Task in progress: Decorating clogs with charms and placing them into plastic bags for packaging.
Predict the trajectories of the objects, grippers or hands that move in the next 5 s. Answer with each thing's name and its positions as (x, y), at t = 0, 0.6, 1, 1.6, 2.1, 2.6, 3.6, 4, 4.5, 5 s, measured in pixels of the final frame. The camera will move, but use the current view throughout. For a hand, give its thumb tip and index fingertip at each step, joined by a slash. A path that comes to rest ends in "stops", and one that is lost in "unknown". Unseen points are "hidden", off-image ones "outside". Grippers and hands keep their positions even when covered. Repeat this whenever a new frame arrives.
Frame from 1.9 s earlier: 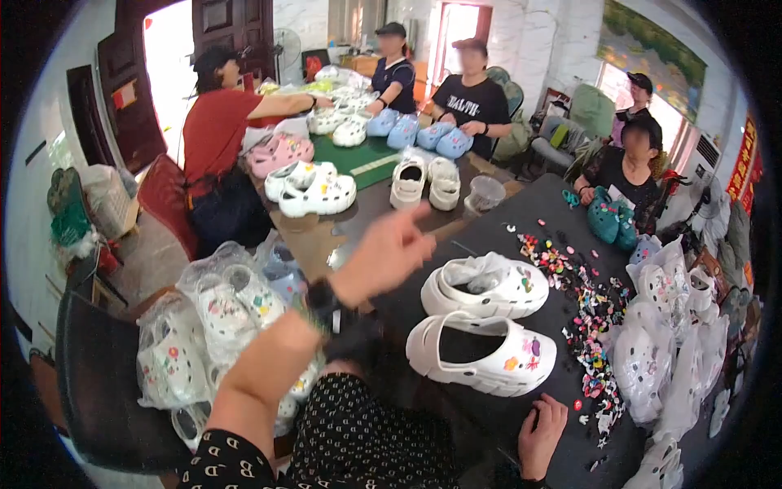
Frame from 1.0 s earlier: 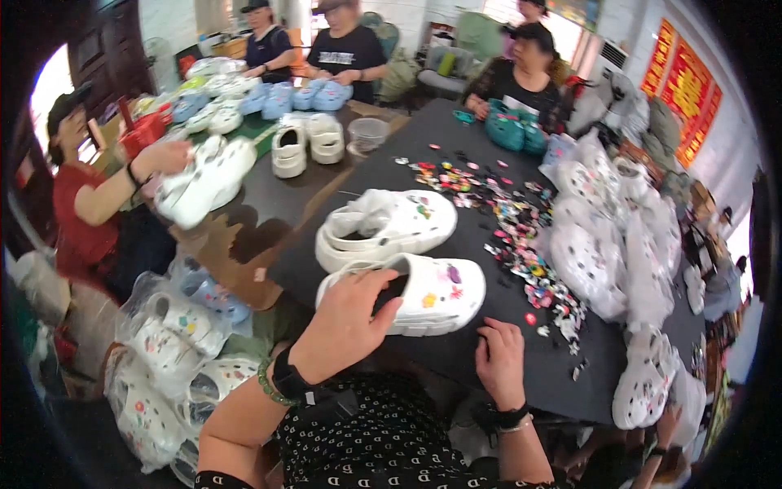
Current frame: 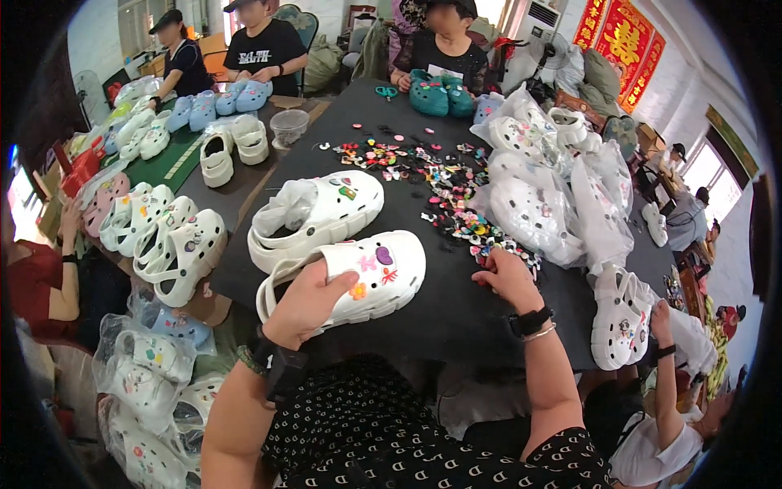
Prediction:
white clog with purple and orange charms: (348, 280) (346, 282) (348, 280) (354, 284) (359, 284) (349, 283) (341, 291) (341, 296) (347, 297) (349, 291)
small brown and yellow charm: hidden hidden hidden hidden (462, 224) (416, 230) (359, 258) (358, 265) (368, 274) (368, 267)
left hand: (355, 275)/(364, 261) (351, 286)/(357, 264) (351, 285)/(354, 261) (360, 287)/(366, 267) (366, 287)/(372, 268) (355, 290)/(361, 270) (359, 294)/(361, 264) (358, 302)/(358, 271) (363, 307)/(363, 271) (361, 278)/(365, 267)
right hand: (474, 277)/(491, 269) (477, 279)/(488, 267) (461, 255)/(469, 237) (461, 245)/(466, 230) (464, 232)/(467, 227) (418, 232)/(417, 223) (365, 262)/(362, 256) (361, 273)/(361, 262) (364, 268)/(346, 240) (368, 269)/(360, 254)

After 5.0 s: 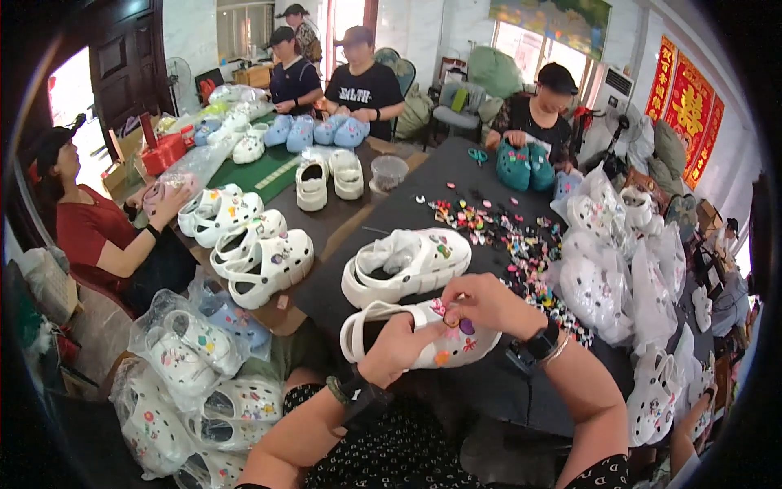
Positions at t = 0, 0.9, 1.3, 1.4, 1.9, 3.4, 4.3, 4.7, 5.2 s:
white clog with purple and orange charms: (424, 334) (424, 334) (420, 335) (421, 337) (425, 337) (428, 327) (326, 214) (314, 178) (334, 180)
white clog stuffed with plastic: (407, 264) (407, 264) (407, 264) (407, 264) (407, 264) (412, 259) (295, 177) (279, 179) (285, 187)
small brown and yellow charm: (451, 317) (451, 319) (449, 323) (449, 324) (456, 325) (463, 305) hidden hidden hidden
left hand: (446, 324)/(449, 316) (444, 330)/(448, 318) (442, 336)/(448, 318) (442, 336)/(449, 318) (448, 336)/(452, 320) (390, 307)/(380, 280) (290, 212)/(279, 205) (296, 200)/(286, 192) (328, 229)/(328, 212)
right hand: (452, 318)/(448, 303) (458, 316)/(456, 297) (455, 322)/(451, 298) (456, 324)/(451, 298) (460, 325)/(455, 304) (511, 368)/(513, 360) stops

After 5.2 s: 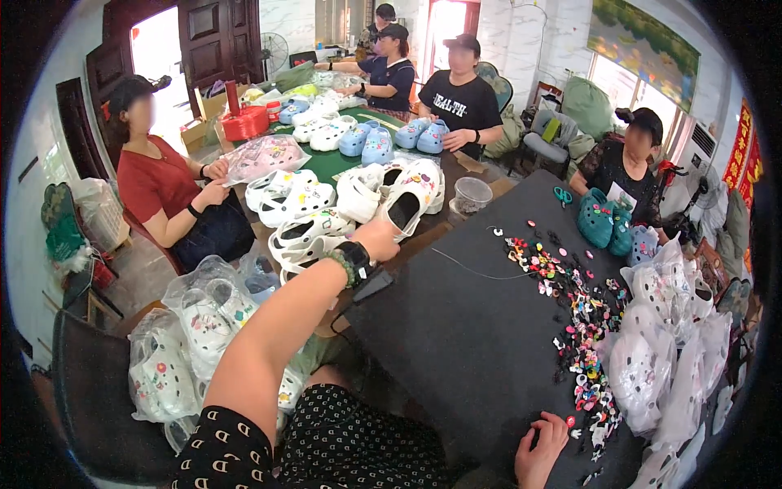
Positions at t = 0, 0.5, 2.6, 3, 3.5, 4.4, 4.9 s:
pair of pink clogs in a plastic bag: (263, 158) (263, 158) (263, 158) (263, 158) (263, 158) (263, 158) (180, 343)
bagged pair of white platform clogs: (208, 308) (208, 308) (208, 308) (208, 308) (208, 308) (208, 308) (232, 311)
left hand: (393, 244)/(397, 226) (377, 250)/(383, 236) (426, 321)/(423, 296) (426, 319)/(422, 294) (412, 310)/(410, 289) (175, 268)/(160, 259) (176, 298)/(174, 313)

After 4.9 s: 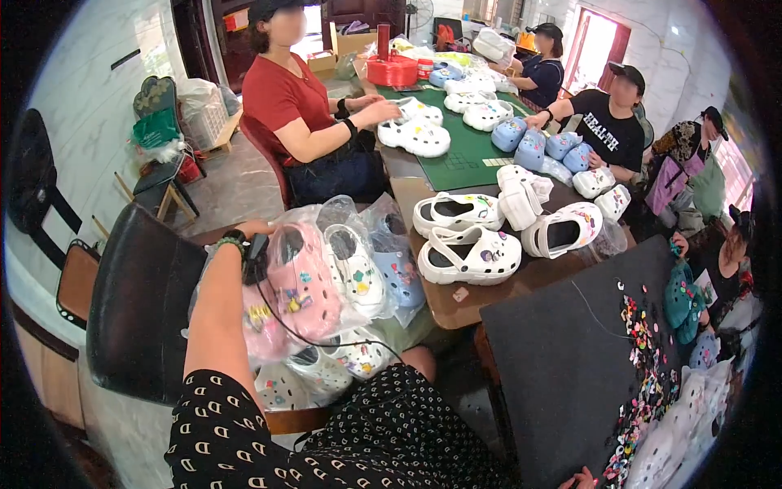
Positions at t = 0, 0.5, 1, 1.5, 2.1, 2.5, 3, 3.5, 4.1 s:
pair of pink clogs in a plastic bag: (287, 287) (300, 297) (298, 306) (361, 344) (665, 391) (634, 412) (638, 411) (665, 411) hidden
bagged pair of white platform clogs: (351, 265) (356, 270) (348, 267) (342, 222) (542, 289) (613, 314) (607, 327) (616, 344) (618, 367)
left hand: (278, 224)/(267, 237) (282, 235)/(278, 229) (277, 230)/(271, 236) (272, 228)/(262, 245) (662, 201)/(654, 213) (617, 345)/(605, 352) (595, 363)/(591, 361) (584, 379)/(595, 367) (572, 393)/(593, 374)
right hand: (576, 478)/(579, 474) (574, 480)/(577, 477) (565, 485)/(571, 481) (562, 481)/(570, 477) (561, 476)/(569, 474) (558, 478)/(565, 478) (569, 457)/(623, 436) (618, 464)/(654, 453) unknown

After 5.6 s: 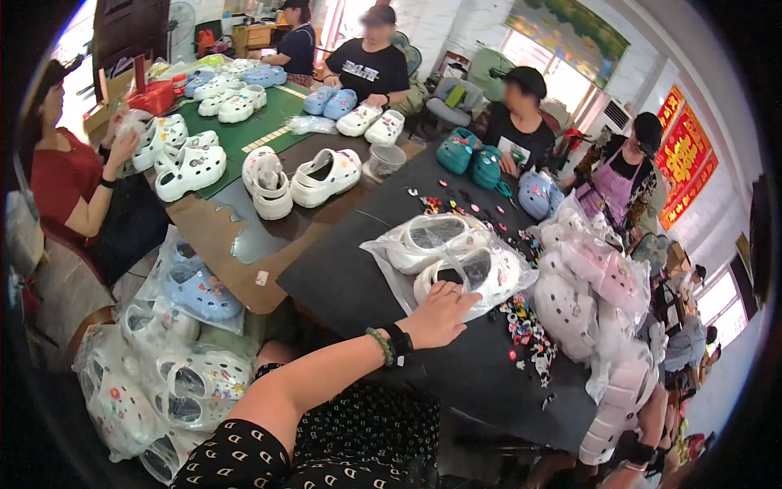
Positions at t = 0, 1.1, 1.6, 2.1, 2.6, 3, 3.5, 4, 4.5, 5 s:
pair of white clogs with colorful charms: (617, 403) (497, 360) (485, 360) (463, 365) (393, 339) (316, 276) (271, 134) (259, 143) (271, 145) (271, 145)
left hand: (461, 325)/(479, 294) (452, 382)/(457, 355) (452, 378)/(453, 357) (434, 381)/(436, 369) (363, 364)/(373, 344) (281, 288)/(274, 277) (261, 137)/(244, 144) (255, 177)/(253, 164) (180, 305)/(177, 295) (119, 353)/(106, 344)
right hand: (558, 401)/(571, 393) (532, 380)/(541, 374) (514, 402)/(525, 397) (517, 402)/(523, 400) (507, 377)/(513, 373) (483, 377)/(488, 371) (467, 372)/(472, 366) (468, 369)/(471, 363) (476, 359)/(478, 356) (477, 357)/(481, 356)

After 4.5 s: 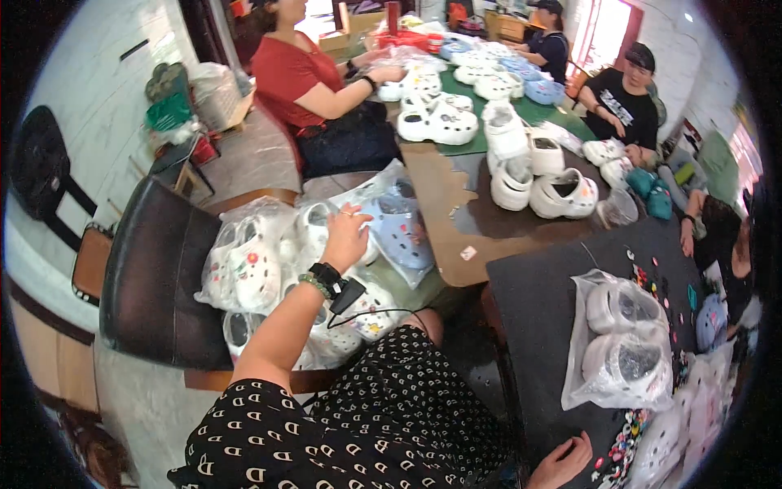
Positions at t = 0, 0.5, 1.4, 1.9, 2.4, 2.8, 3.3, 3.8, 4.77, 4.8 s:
bagged white clogs with red flower charm: (247, 259) (240, 256) (258, 250) (260, 244) (249, 256) (269, 293) (310, 266) (434, 320) (451, 318) (454, 316)
bagged white clogs with colorful charms: (354, 312) (354, 312) (354, 312) (356, 308) (353, 306) (385, 264) (469, 386) (492, 362) (513, 370) (518, 367)
left hand: (368, 231)/(370, 221) (274, 234)/(266, 220) (348, 267)/(331, 247) (335, 256)/(323, 255) (303, 253)/(303, 257) (274, 233)/(275, 238) (370, 316)/(383, 321) (447, 432)/(453, 430) (445, 440)/(472, 446) (448, 441)/(476, 448)
right hand: (576, 438)/(578, 438) (579, 438)/(581, 439) (571, 446)/(574, 445) (567, 443)/(573, 441) (569, 443)/(574, 442) (572, 441)/(578, 439) (534, 434)/(564, 415) (448, 442)/(493, 378) (486, 451)/(482, 424) (495, 452)/(493, 425)

